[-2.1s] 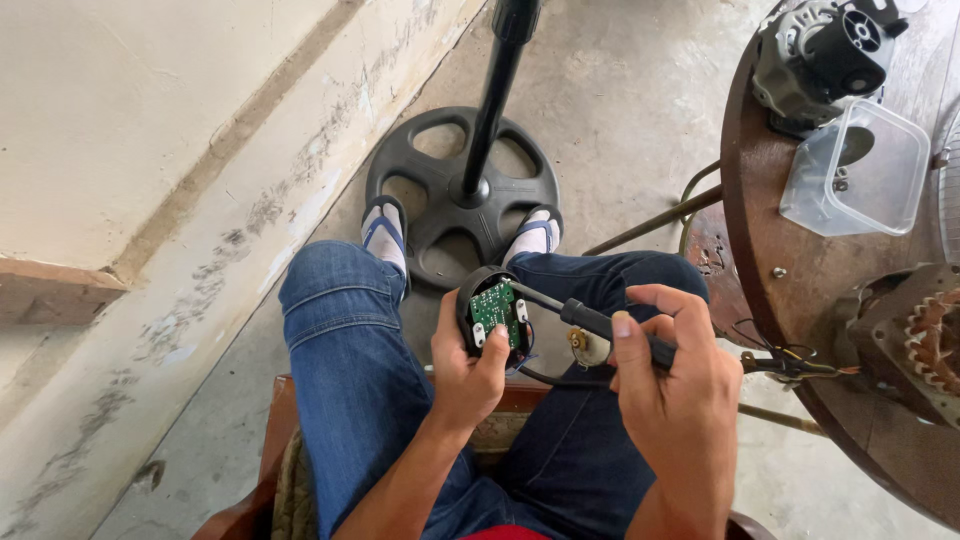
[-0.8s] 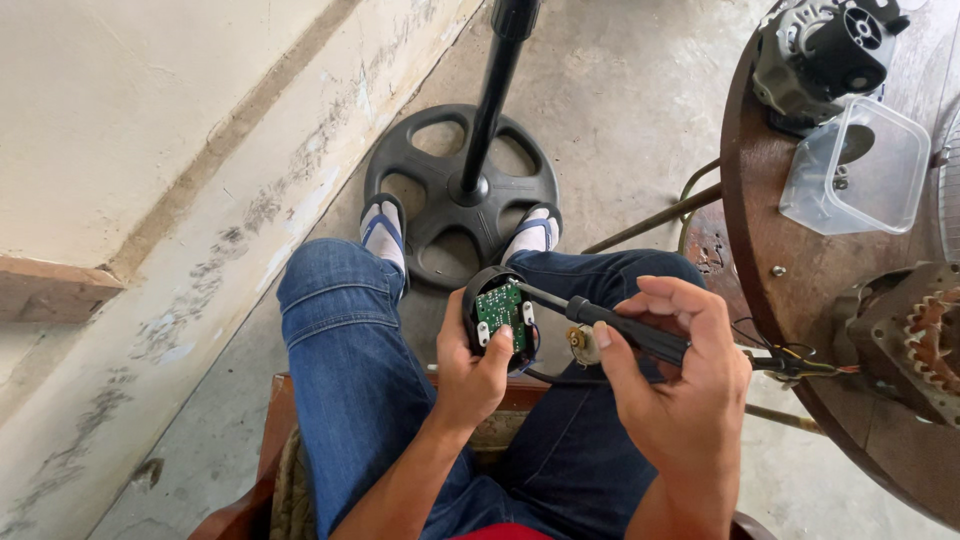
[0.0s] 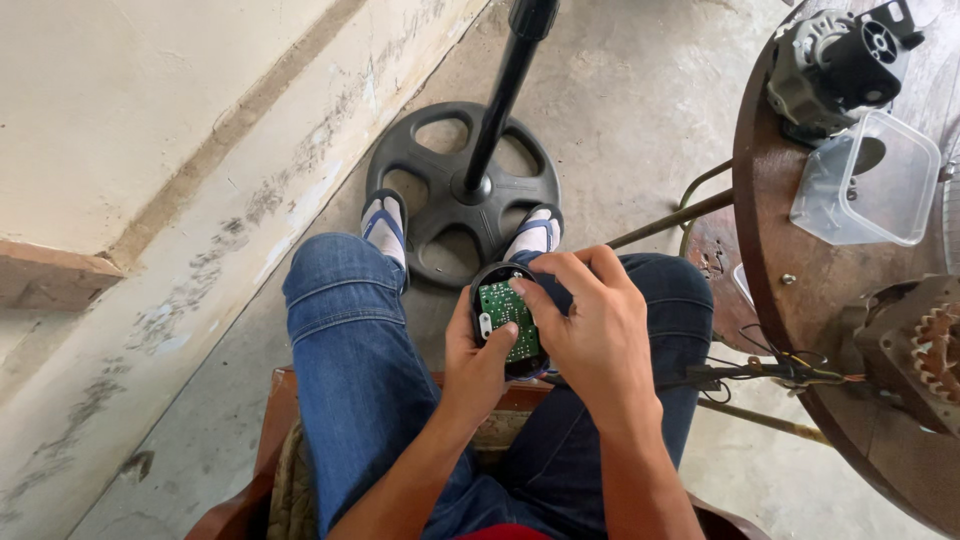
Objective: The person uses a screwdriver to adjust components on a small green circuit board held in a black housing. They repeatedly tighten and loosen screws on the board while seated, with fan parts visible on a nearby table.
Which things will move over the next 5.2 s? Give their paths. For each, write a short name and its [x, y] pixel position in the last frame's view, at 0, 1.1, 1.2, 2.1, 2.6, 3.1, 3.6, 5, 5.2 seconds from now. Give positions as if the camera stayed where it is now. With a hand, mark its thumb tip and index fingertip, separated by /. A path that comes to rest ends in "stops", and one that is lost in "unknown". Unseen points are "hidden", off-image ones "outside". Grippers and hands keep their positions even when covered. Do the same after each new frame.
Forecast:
black-handled screwdriver: hidden hidden hidden hidden [588, 283] [563, 286] [563, 283] [535, 299] [533, 291]
right hand: [520, 284]/[536, 265] [517, 293]/[518, 277] [506, 306]/[503, 290] [506, 313]/[508, 300] [571, 281]/[580, 237] [550, 277]/[581, 253] [552, 274]/[580, 249] [546, 301]/[553, 278] [542, 282]/[551, 269]

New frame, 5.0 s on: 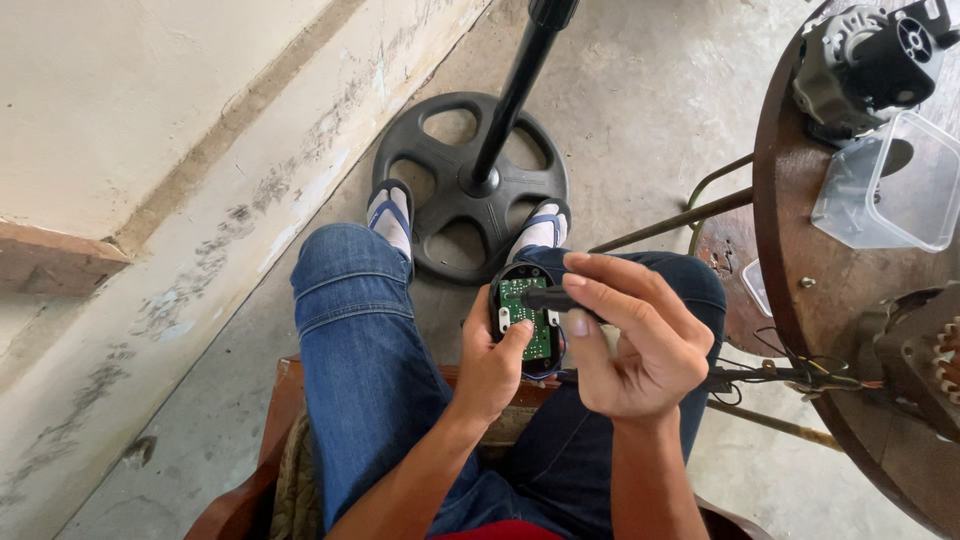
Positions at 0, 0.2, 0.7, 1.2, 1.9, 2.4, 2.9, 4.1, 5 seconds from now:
black housing with green circuit board: [525, 316] [526, 317] [526, 318] [526, 318] [524, 318] [522, 317] [524, 316] [531, 318] [489, 308]
black-handled screwdriver: [558, 300] [557, 291] [558, 288] [556, 293] [540, 309] [549, 310] [549, 299] [597, 304] [560, 365]
left hand: [530, 320]/[530, 294] [532, 319]/[531, 293] [535, 320]/[534, 292] [536, 319]/[533, 292] [535, 319]/[530, 296] [527, 319]/[524, 295] [529, 320]/[527, 296] [536, 324]/[541, 299] [493, 312]/[508, 284]
right hand: [569, 302]/[578, 279] [566, 282]/[577, 269] [563, 287]/[583, 265] [555, 298]/[575, 273] [530, 322]/[554, 294] [539, 324]/[563, 285] [551, 302]/[560, 266] [626, 296]/[645, 283] [545, 319]/[543, 306]

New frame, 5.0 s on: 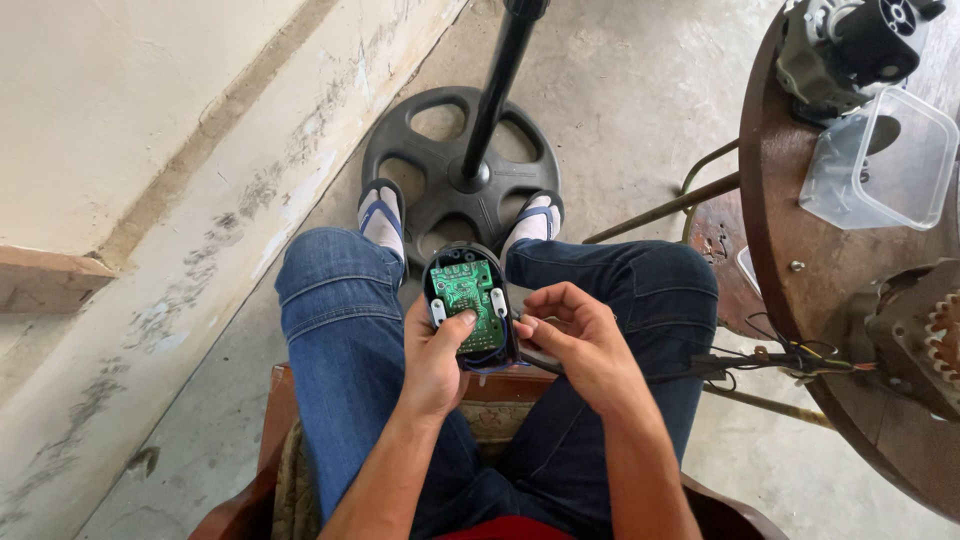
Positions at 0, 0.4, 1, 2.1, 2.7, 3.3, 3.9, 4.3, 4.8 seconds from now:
black housing with green circuit board: [468, 306] [456, 298] [430, 425] hidden [443, 447] [391, 367] [372, 338] [382, 332] [385, 332]
black-handled screwdriver: [540, 360] [510, 329] hidden hidden hidden hidden hidden hidden hidden
small metal screw: hidden hidden hidden hidden hidden [443, 255] [404, 311] [380, 312] hidden
left hand: [472, 310]/[486, 281] [459, 305]/[473, 278] [439, 417]/[453, 382] [450, 450]/[463, 409] [448, 445]/[460, 400] [393, 367]/[406, 341] [378, 341]/[385, 311] [389, 339]/[390, 301] [391, 340]/[393, 305]
right hand: [526, 314]/[525, 301] [508, 220]/[521, 212] [459, 274]/[460, 261] [453, 290]/[465, 290] [458, 293]/[465, 295] [451, 249]/[442, 246] [410, 316]/[410, 301] [387, 312]/[390, 300] [397, 316]/[398, 303]

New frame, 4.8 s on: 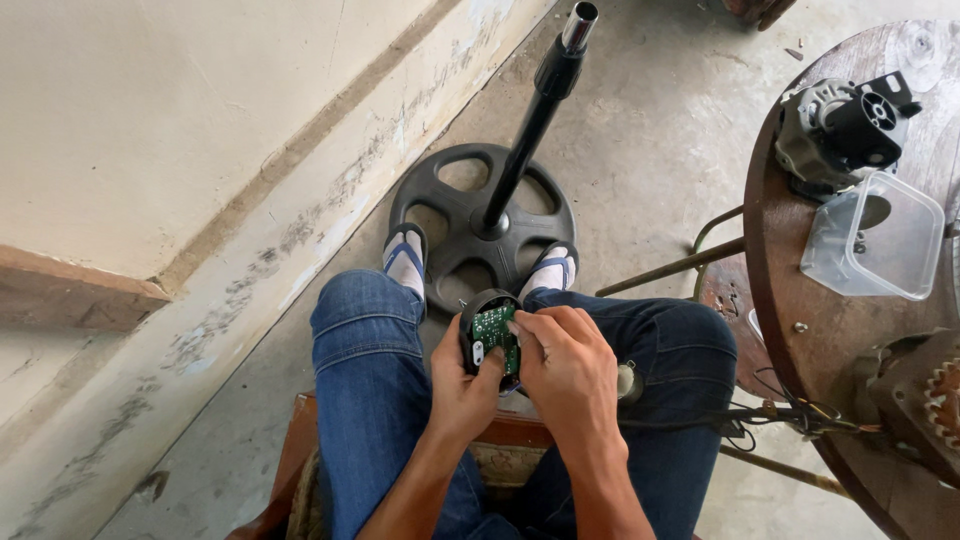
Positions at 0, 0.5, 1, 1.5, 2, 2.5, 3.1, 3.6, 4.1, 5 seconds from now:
black housing with green circuit board: [492, 341] [494, 339] [492, 336] [489, 332] [478, 327] [474, 326] [477, 323] [486, 331] stops
black-handled screwdriver: hidden hidden hidden hidden hidden [535, 384] [603, 329] [577, 339] stops
left hand: [498, 348]/[500, 317] [499, 349]/[504, 315] [497, 346]/[502, 315] [492, 336]/[498, 314] [476, 331]/[489, 313] [475, 326]/[481, 304] [483, 324]/[486, 298] [493, 333]/[495, 305] [495, 337]/[497, 309] [497, 343]/[486, 320]
right hand: [519, 324]/[520, 313] [511, 320]/[524, 316] [515, 319]/[519, 312] [525, 309]/[528, 301] [515, 363]/[492, 354] [520, 350]/[506, 343] [636, 322]/[635, 309] [590, 336]/[616, 328] [580, 336]/[607, 329] [584, 347]/[606, 339]

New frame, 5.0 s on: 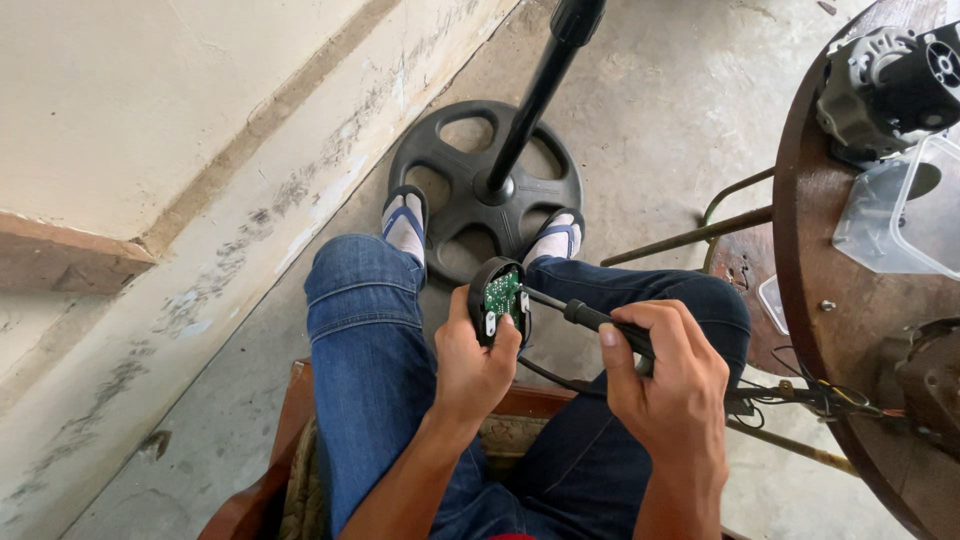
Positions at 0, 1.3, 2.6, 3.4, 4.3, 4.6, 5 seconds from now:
black-handled screwdriver: [594, 321] [590, 320] [586, 327] [585, 327] [587, 329] [591, 338] [585, 342]
right hand: [602, 323]/[627, 315] [601, 336]/[614, 311] [586, 338]/[605, 324] [579, 337]/[598, 316] [578, 341]/[597, 321] [587, 346]/[604, 327] [584, 352]/[599, 330]

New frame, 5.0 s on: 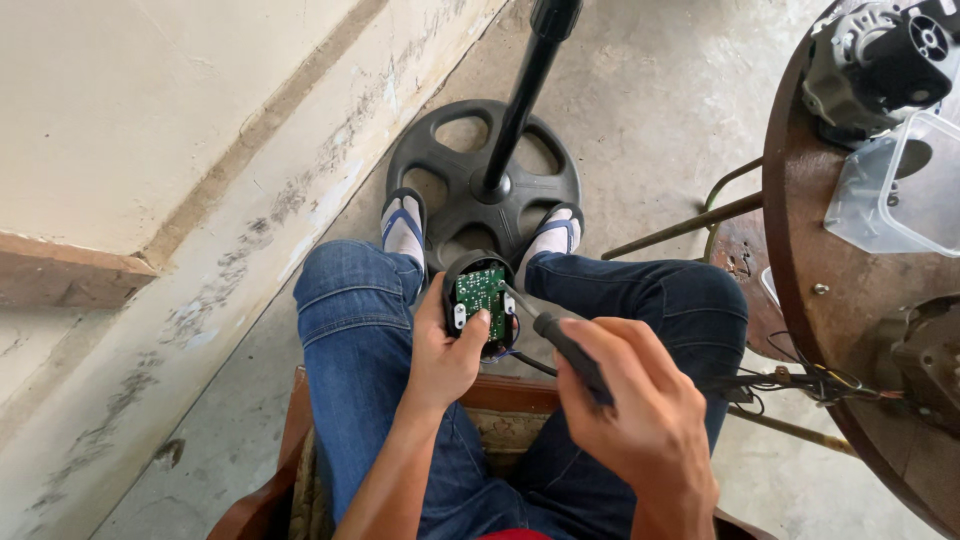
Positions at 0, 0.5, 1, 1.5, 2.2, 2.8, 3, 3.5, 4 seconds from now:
black-handled screwdriver: [561, 342] [562, 324] stops
right hand: [562, 352]/[574, 329] [569, 339]/[587, 319] [561, 337]/[586, 319] [555, 335]/[589, 318] [557, 330]/[588, 318] [556, 327]/[596, 322] [556, 331]/[594, 319] [559, 347]/[571, 334] [556, 340]/[578, 322]

